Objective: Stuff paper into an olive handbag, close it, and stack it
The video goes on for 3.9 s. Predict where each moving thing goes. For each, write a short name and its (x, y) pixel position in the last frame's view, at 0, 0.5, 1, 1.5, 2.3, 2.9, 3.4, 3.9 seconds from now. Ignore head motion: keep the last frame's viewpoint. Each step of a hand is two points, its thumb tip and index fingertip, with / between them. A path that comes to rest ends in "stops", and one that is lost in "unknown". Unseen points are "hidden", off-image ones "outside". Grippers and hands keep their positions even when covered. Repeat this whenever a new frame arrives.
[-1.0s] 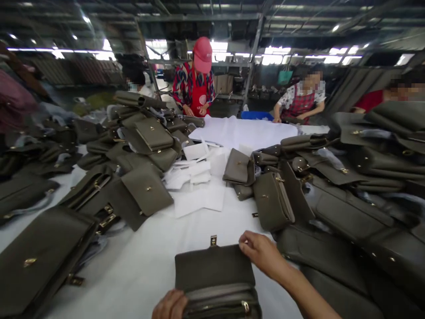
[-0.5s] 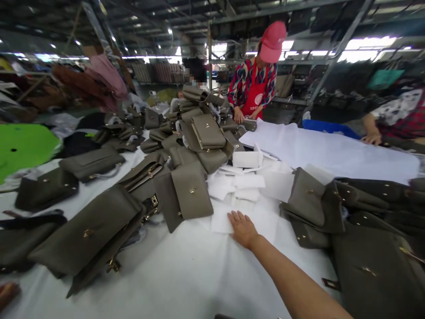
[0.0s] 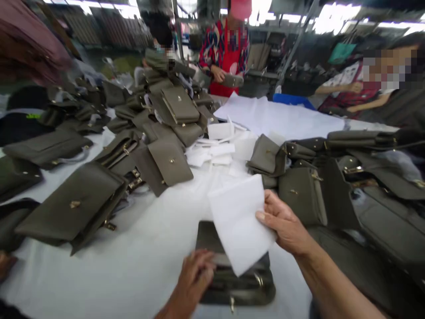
olive handbag with gold clasp: (218, 262) (237, 282) (238, 285) (238, 287) (234, 308) (237, 309) outside outside
white stuffing paper sheet: (240, 222) outside outside outside outside outside outside hidden
right hand: (254, 211)/(247, 202) (246, 303)/(231, 313) outside/(232, 300) outside outside outside outside unknown

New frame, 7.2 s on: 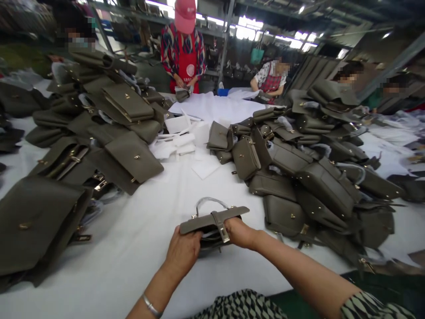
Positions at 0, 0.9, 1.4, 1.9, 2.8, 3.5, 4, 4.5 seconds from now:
left hand: (197, 237)/(204, 233) (227, 228)/(235, 221) unknown
right hand: (228, 227)/(220, 225) (244, 227)/(235, 220) (244, 225)/(239, 225) (242, 220)/(237, 219) stops

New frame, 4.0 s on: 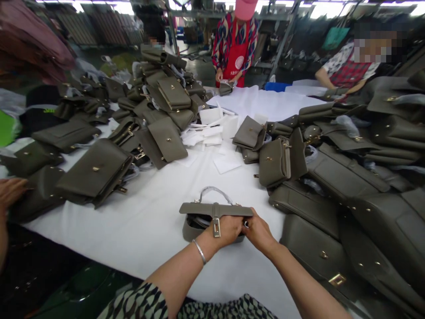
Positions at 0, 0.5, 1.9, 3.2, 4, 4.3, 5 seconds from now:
olive handbag with gold clasp: (215, 222) (216, 220) (213, 226) (213, 230) (208, 227) (208, 225) (217, 221)
right hand: (243, 224)/(240, 221) (241, 226)/(240, 221) (244, 227)/(241, 220) (244, 229)/(244, 222) (240, 248)/(236, 216) (243, 238)/(248, 213) (241, 228)/(240, 215)

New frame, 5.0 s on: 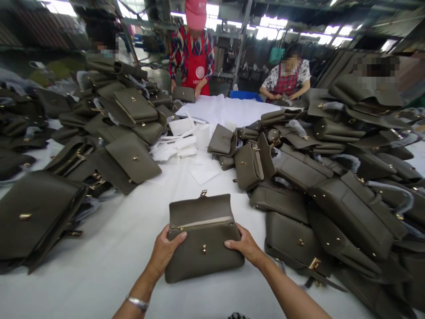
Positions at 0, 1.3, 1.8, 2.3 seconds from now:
olive handbag with gold clasp: (203, 244) (392, 188) (367, 157) (362, 155)
right hand: (228, 242)/(226, 226) outside (339, 177)/(368, 160) (310, 201)/(314, 185)

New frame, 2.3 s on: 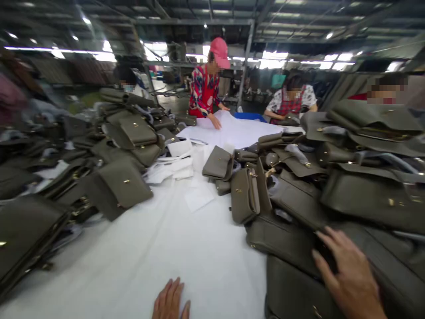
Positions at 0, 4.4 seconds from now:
olive handbag with gold clasp: (120, 187) (183, 209)
left hand: (181, 300)/(182, 285) (176, 188)/(173, 191)
right hand: (315, 254)/(318, 231) (223, 274)/(218, 264)

